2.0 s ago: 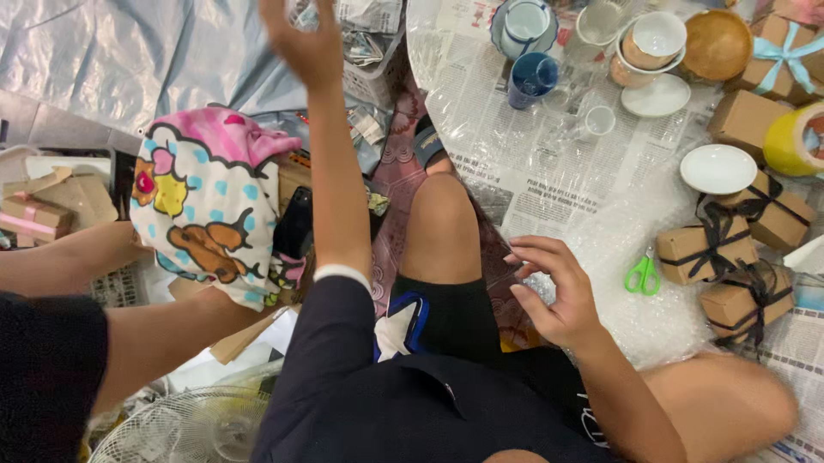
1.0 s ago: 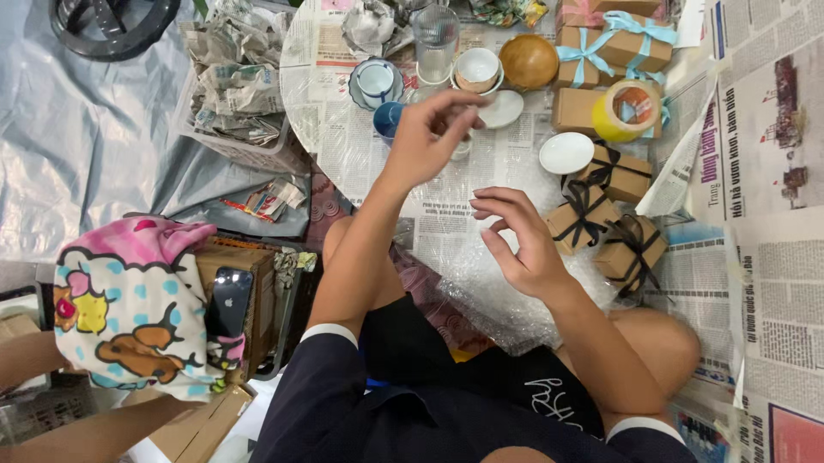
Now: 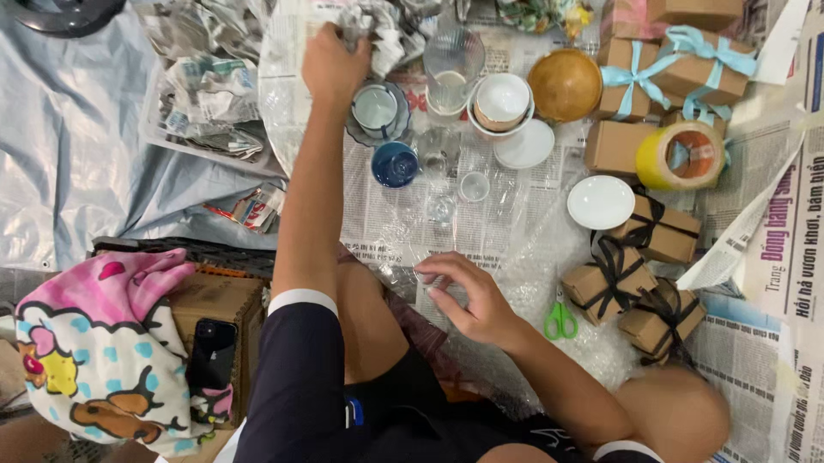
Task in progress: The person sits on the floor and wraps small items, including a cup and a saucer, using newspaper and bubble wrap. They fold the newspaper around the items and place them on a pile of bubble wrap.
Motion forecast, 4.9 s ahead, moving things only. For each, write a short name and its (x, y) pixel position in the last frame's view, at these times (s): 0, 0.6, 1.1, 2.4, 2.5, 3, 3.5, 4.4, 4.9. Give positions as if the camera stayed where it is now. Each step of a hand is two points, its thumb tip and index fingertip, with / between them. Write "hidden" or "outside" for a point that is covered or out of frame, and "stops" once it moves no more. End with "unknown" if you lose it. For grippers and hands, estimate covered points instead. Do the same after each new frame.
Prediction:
newspaper sheet: (375, 36) (367, 108) (545, 345) (537, 349) (534, 350) (523, 348) (580, 301) (527, 350) (471, 422)
white cup with blue pattern: hidden hidden hidden (566, 344) (562, 344) (543, 340) (489, 281) (468, 284) (468, 284)
left hand: (363, 40)/(341, 36) (334, 120)/(320, 104) (535, 336)/(530, 320) (540, 375)/(551, 345) (539, 375)/(549, 342) (526, 386)/(527, 359) (492, 310)/(486, 298) (450, 393)/(443, 356) (430, 414)/(429, 393)
right hand: (432, 294)/(420, 271) (452, 328)/(448, 295) (529, 367)/(564, 315) (599, 318)/(564, 297) (598, 320)/(562, 299) (580, 313)/(551, 298) (638, 323)/(610, 296) (585, 369)/(568, 336) (537, 420)/(536, 363)

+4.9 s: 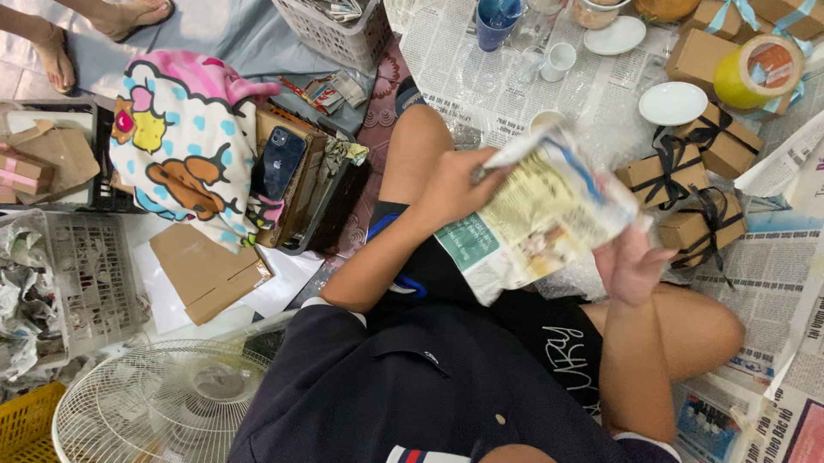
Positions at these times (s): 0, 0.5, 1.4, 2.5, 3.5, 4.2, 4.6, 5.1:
newspaper sheet: (534, 212) (521, 192) (449, 173) (441, 215) (402, 146) (434, 167) (430, 182) (455, 258)
left hand: (510, 177)/(512, 160) (470, 169)/(474, 166) (413, 188)/(413, 178) (380, 207)/(402, 206) (343, 159)/(344, 144) (371, 186)/(372, 172) (358, 194)/(359, 173) (425, 280)/(423, 225)
right hand: (591, 232)/(598, 194) (577, 195)/(581, 184) (485, 196)/(490, 172) (473, 203)/(492, 170) (459, 160)/(460, 147) (467, 191)/(472, 173) (470, 195)/(479, 183) (490, 298)/(481, 274)

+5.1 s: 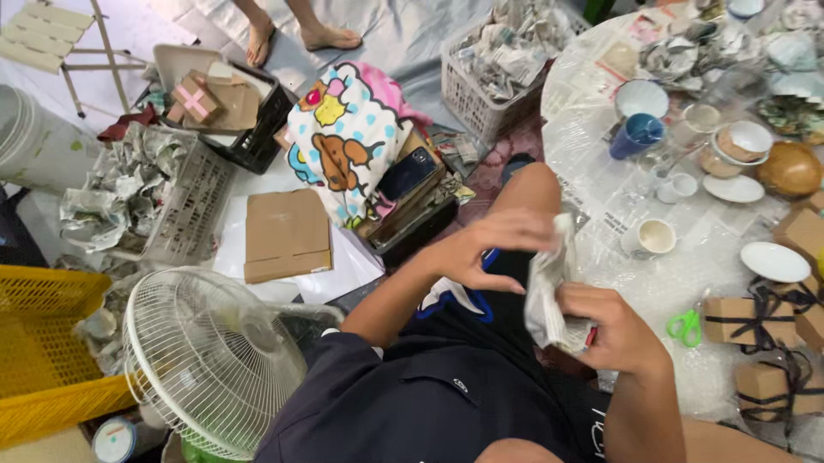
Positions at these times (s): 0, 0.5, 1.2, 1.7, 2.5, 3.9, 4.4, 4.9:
newspaper sheet: (551, 289) (578, 291) (561, 301) (511, 266) (390, 256) (661, 277) (632, 289) (654, 300)
left hand: (520, 293)/(549, 245) (540, 284)/(545, 277) (531, 279)/(531, 263) (468, 251)/(478, 240) (334, 250)/(347, 239) (619, 227)/(641, 242) (647, 260)/(681, 258) (651, 307)/(697, 283)
right hand: (557, 343)/(561, 316) (580, 329)/(586, 288) (628, 294)/(626, 285) (558, 279)/(562, 273) (408, 242)/(403, 224) (688, 323)/(678, 299) (634, 303)/(640, 294) (652, 304)/(660, 306)

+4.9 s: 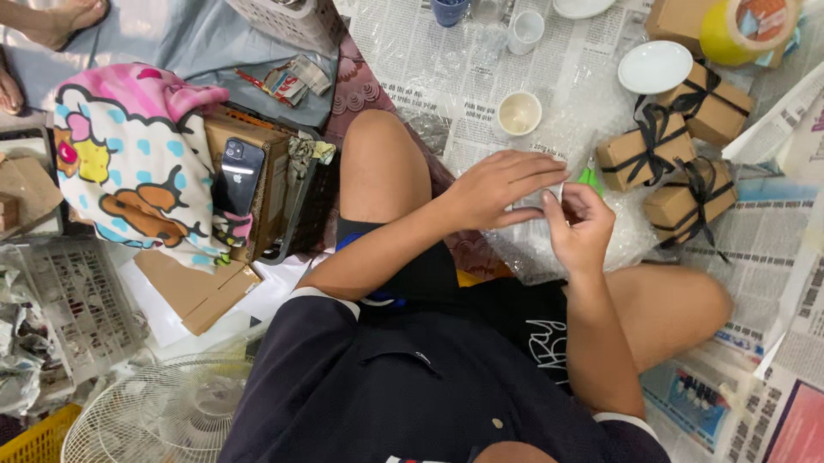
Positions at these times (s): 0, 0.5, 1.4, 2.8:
newspaper sheet: (541, 199) (537, 196) (541, 194) outside
left hand: (537, 215)/(564, 175) (538, 197)/(542, 185) (532, 211)/(546, 185) (213, 13)/(195, 15)
right hand: (546, 197)/(554, 193) (544, 207)/(566, 182) (554, 202)/(563, 195) (508, 221)/(507, 192)

